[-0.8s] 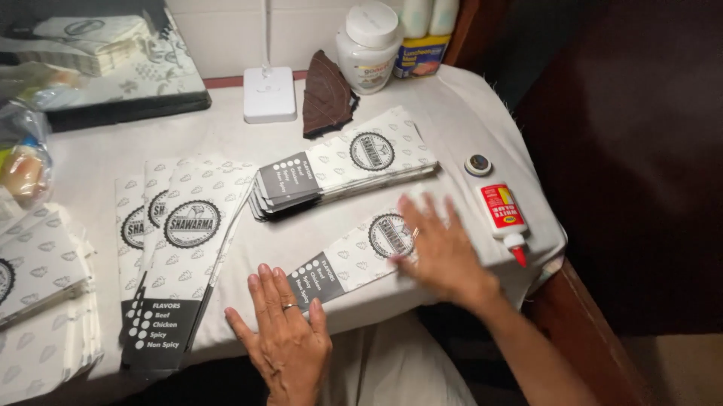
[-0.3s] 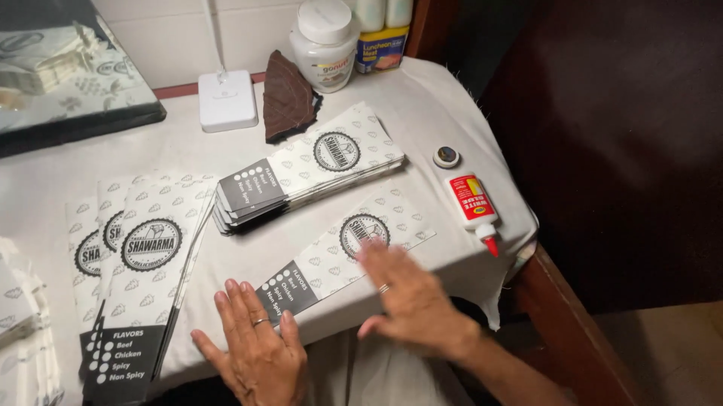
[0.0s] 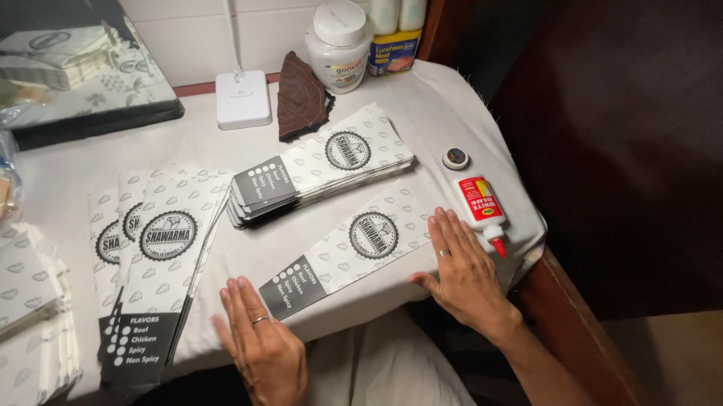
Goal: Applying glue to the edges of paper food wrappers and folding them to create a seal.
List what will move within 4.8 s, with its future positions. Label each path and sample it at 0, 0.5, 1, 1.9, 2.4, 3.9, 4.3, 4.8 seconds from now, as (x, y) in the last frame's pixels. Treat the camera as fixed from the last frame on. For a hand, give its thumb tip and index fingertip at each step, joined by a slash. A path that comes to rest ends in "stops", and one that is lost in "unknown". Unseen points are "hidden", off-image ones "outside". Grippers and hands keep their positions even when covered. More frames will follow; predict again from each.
white glue bottle with red label: (481, 205) (481, 205) (481, 205) (480, 207) (501, 208) (374, 251) (476, 215) (478, 213)
shawarma paper wrapper: (350, 248) (348, 291) (143, 271) (99, 287) stops
shawarma paper wrapper: (325, 159) (325, 159) (332, 200) (349, 261) (358, 246) (339, 252) (353, 261) (353, 258)
left hand: (260, 321)/(242, 283) (312, 324)/(306, 292) (127, 307)/(82, 296) (339, 298)/(321, 290) (309, 267)/(302, 271) (313, 264)/(314, 260) (333, 320)/(329, 295) (324, 313)/(330, 290)
right hand: (409, 281)/(430, 217) (420, 188)/(417, 176) (395, 207)/(358, 197) (475, 207)/(500, 176) (509, 211)/(516, 203) (384, 251)/(401, 227) (485, 207)/(504, 178) (418, 290)/(440, 236)

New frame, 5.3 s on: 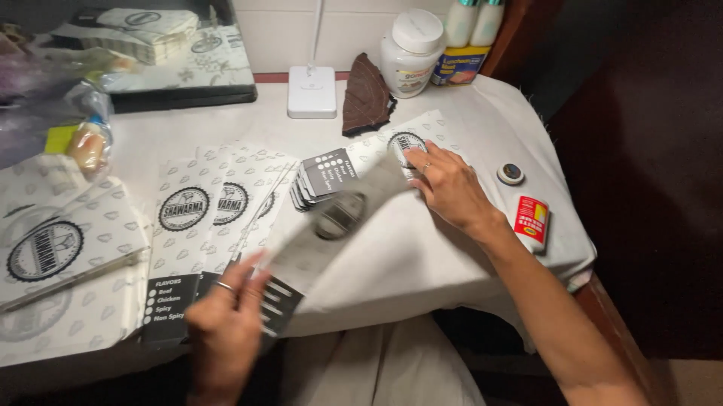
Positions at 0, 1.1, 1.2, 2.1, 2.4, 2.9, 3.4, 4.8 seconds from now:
white glue bottle with red label: (531, 223) (548, 218) (536, 219) (493, 227) (399, 261) (500, 223) (534, 228) (534, 228)
shawarma paper wrapper: (324, 231) (238, 205) (238, 205) (238, 205) (238, 205) (238, 205) (238, 205) hidden
shawarma paper wrapper: (384, 158) (396, 240) (398, 240) (393, 238) (388, 233) (391, 247) (394, 243) (218, 214)
shawarma paper wrapper: hidden (381, 158) (381, 158) (381, 158) (381, 158) (381, 158) (381, 158) (402, 239)
left hand: (264, 275)/(259, 255) (377, 265)/(367, 272) (369, 259)/(367, 260) (360, 236)/(355, 243) (356, 232)/(353, 237) (369, 267)/(370, 265) (380, 272)/(378, 260) (196, 234)/(169, 218)
right hand: (415, 183)/(407, 151) (551, 221)/(564, 206) (529, 228)/(556, 209) (487, 237)/(513, 218) (393, 274)/(415, 247) (508, 211)/(521, 204) (396, 313)/(390, 266) (435, 255)/(426, 243)

